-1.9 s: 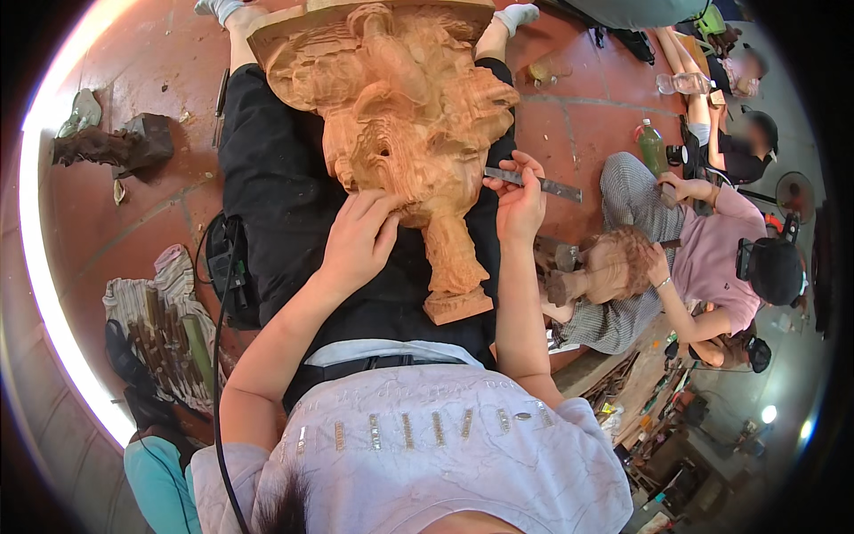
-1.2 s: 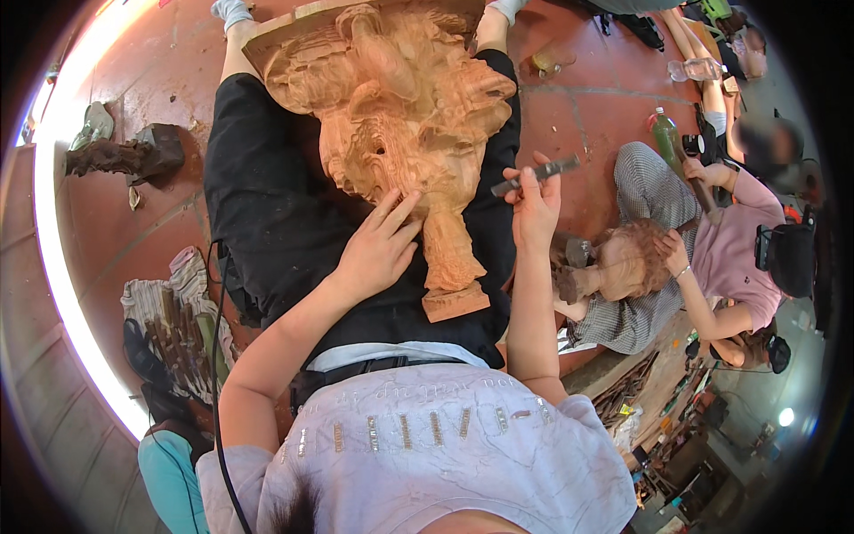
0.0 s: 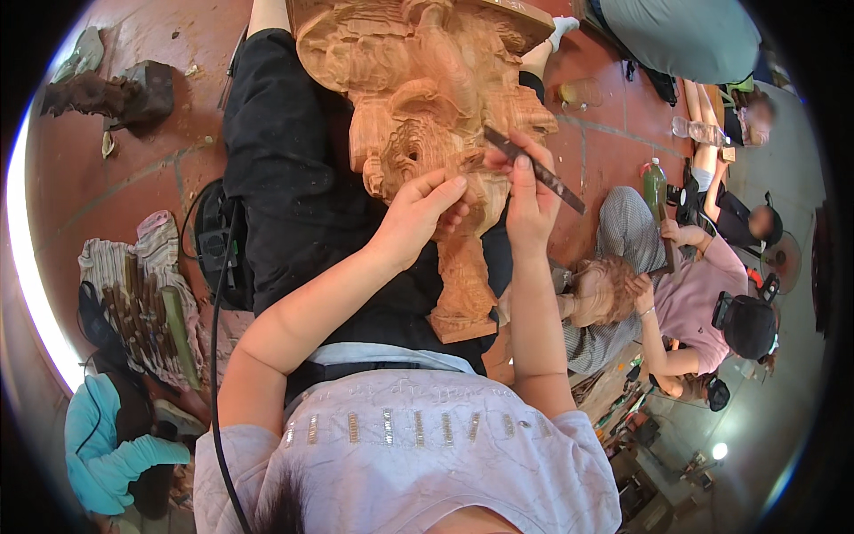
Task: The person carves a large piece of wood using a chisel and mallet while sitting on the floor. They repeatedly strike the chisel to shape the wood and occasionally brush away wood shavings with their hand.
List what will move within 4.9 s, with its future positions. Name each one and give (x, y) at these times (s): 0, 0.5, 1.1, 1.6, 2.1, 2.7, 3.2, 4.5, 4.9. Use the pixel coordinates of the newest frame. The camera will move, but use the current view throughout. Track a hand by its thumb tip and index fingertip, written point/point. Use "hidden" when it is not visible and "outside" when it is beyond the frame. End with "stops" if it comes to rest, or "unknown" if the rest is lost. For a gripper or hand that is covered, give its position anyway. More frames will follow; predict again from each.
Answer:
flat metal chisel blade: (534, 170) (457, 167) (449, 182) (447, 143) (436, 139) (443, 141) (441, 139) (407, 139) (409, 116)
left hand: (459, 180)/(466, 195) (455, 171)/(461, 201) (458, 179)/(463, 195) (448, 156)/(449, 169) (437, 150)/(442, 159) (443, 149)/(453, 154) (442, 156)/(446, 157) (404, 129)/(414, 150) (407, 111)/(406, 137)
right hand: (516, 159)/(510, 137) (467, 166)/(466, 145) (470, 164)/(462, 141) (463, 135)/(458, 111) (452, 138)/(451, 114) (462, 137)/(459, 111) (454, 141)/(452, 115) (429, 136)/(431, 109) (430, 120)/(441, 96)

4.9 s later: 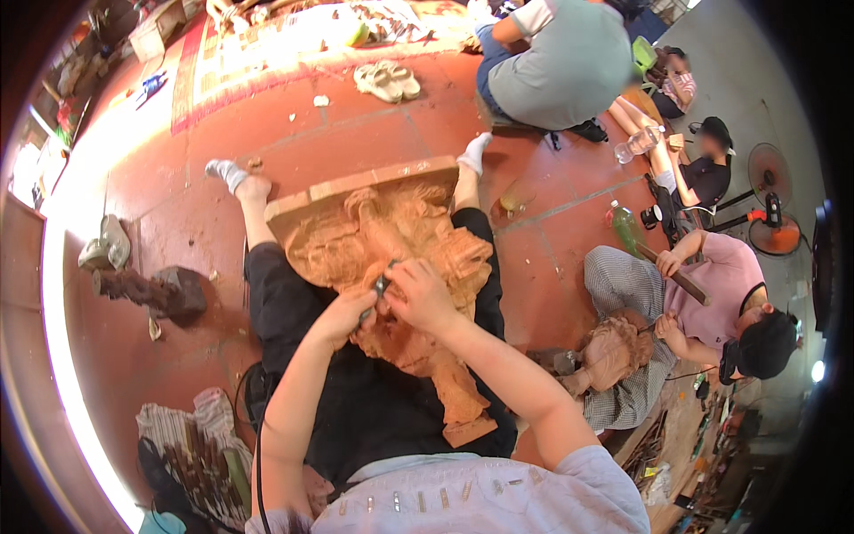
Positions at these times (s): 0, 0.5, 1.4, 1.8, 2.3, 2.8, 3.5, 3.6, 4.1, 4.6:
flat metal chisel blade: (375, 294) (382, 303) (385, 307) (405, 310) (409, 299) (409, 313) (417, 296) (421, 309) (416, 316) (410, 310)
left hand: (374, 291)/(379, 309) (381, 301)/(390, 316) (392, 305)/(392, 308) (410, 302)/(414, 306) (410, 293)/(416, 296) (406, 302)/(415, 304) (420, 290)/(421, 286) (422, 301)/(423, 296) (418, 310)/(420, 305) (410, 302)/(414, 294)
right hand: (390, 292)/(390, 273) (399, 299)/(396, 281) (401, 298)/(396, 288) (420, 310)/(408, 289) (420, 297)/(409, 279) (418, 308)/(409, 291) (427, 292)/(414, 275) (431, 304)/(417, 287) (426, 308)/(414, 292) (422, 303)/(409, 284)

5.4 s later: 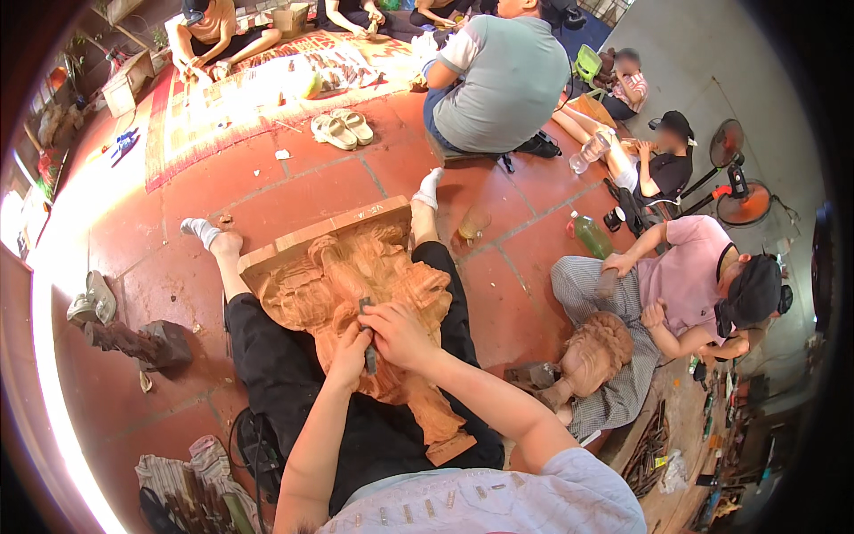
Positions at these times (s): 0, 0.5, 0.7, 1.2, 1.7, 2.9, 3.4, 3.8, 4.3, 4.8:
flat metal chisel blade: (368, 334) (372, 334) (376, 344) (378, 342) (384, 339) (384, 331) (388, 348) (384, 347) (382, 333) (387, 334)
left hand: (368, 327)/(375, 323) (371, 326)/(378, 323) (374, 333)/(380, 329) (377, 332)/(383, 331) (385, 329)/(392, 325) (379, 320)/(379, 312) (390, 340)/(390, 335) (386, 337)/(385, 331) (383, 326)/(383, 324) (388, 326)/(386, 322)
right hand: (376, 332)/(365, 318) (378, 331)/(368, 317) (384, 338)/(370, 325) (387, 337)/(375, 323) (394, 333)/(380, 318) (391, 325)/(373, 314) (397, 339)/(380, 328) (396, 337)/(378, 327) (392, 324)/(375, 312) (394, 330)/(380, 318)

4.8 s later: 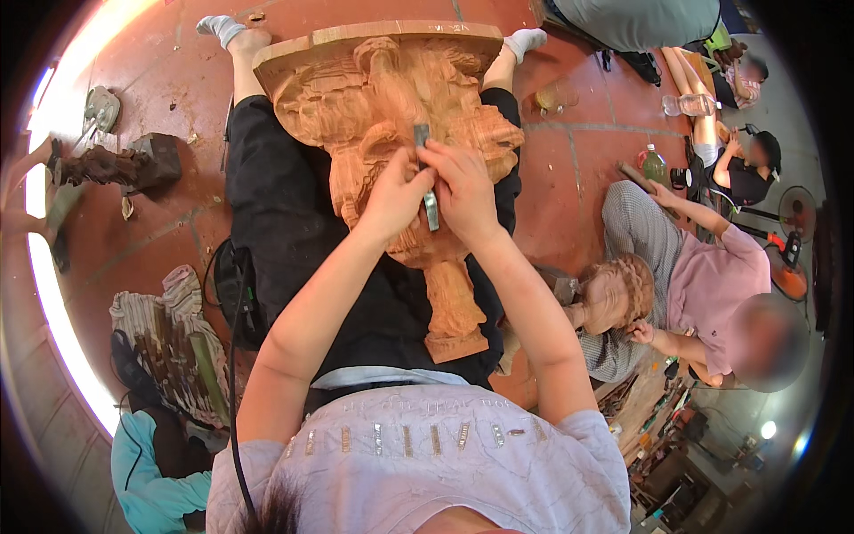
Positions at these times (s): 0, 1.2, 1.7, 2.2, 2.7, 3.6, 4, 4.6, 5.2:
flat metal chisel blade: (427, 178) (416, 186) (430, 161) (428, 161) (414, 189) (412, 170) (412, 171) (411, 194) (414, 188)
left hand: (432, 169)/(430, 163) (421, 184)/(421, 172) (429, 170)/(428, 160) (424, 165)/(427, 156) (416, 172)/(425, 167) (410, 161)/(423, 171) (411, 165)/(423, 173) (412, 176)/(419, 188) (417, 169)/(428, 162)
right hand: (438, 176)/(426, 155) (427, 188)/(420, 160) (436, 175)/(419, 145) (436, 174)/(418, 145) (428, 187)/(414, 160) (426, 173)/(415, 148) (424, 176)/(414, 153) (425, 189)/(415, 164) (429, 185)/(412, 161)

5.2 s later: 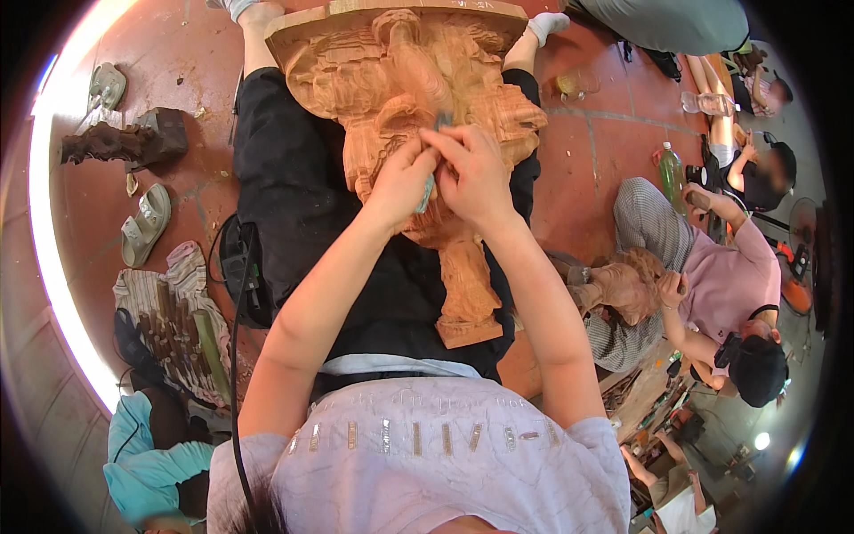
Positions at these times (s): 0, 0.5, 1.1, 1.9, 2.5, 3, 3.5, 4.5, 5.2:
flat metal chisel blade: (432, 163) (560, 233) (440, 274) (405, 102) (360, 97) (371, 87) (362, 112) (356, 115) (354, 118)
left hand: (436, 143)/(448, 137) (420, 243)/(424, 260) (409, 228)/(419, 229) (420, 264)/(414, 277) (427, 248)/(426, 256) (426, 245)/(428, 248) (425, 244)/(428, 247) (423, 241)/(426, 242) (421, 238)/(423, 238)
right hand: (448, 161)/(431, 134) (562, 223)/(544, 221) (423, 271)/(439, 295) (376, 123)/(382, 123) (350, 126)/(358, 123) (351, 110)/(356, 113) (350, 138)/(365, 131) (347, 137)/(358, 130) (348, 137)/(357, 130)

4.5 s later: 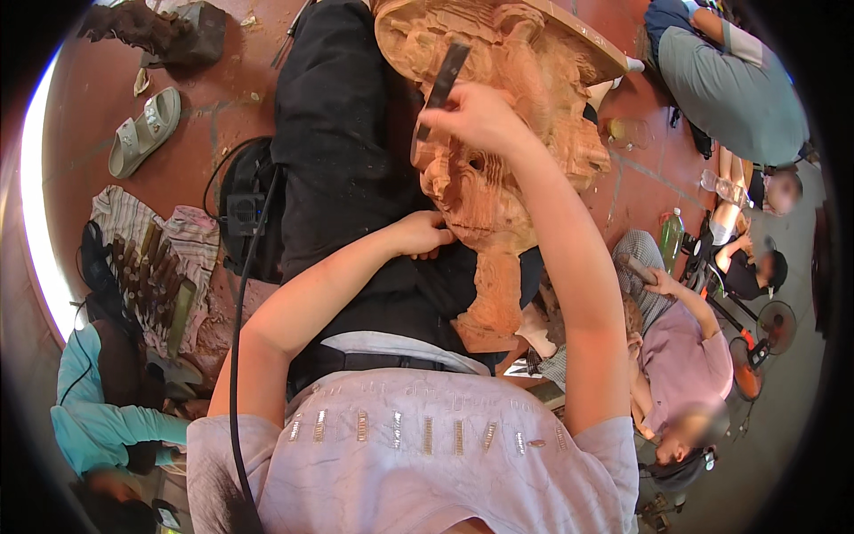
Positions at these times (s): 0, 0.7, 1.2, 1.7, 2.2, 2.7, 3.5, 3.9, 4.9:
flat metal chisel blade: (442, 89) (441, 92) (447, 69) (424, 96) (427, 83) (449, 70) (447, 76) (439, 74) (620, 238)
right hand: (427, 109)/(435, 105) (430, 109)/(436, 105) (434, 93)/(439, 92) (420, 112)/(428, 106) (420, 108)/(431, 104) (435, 98)/(439, 95) (433, 100)/(440, 101) (426, 99)/(434, 100) (598, 218)/(603, 213)

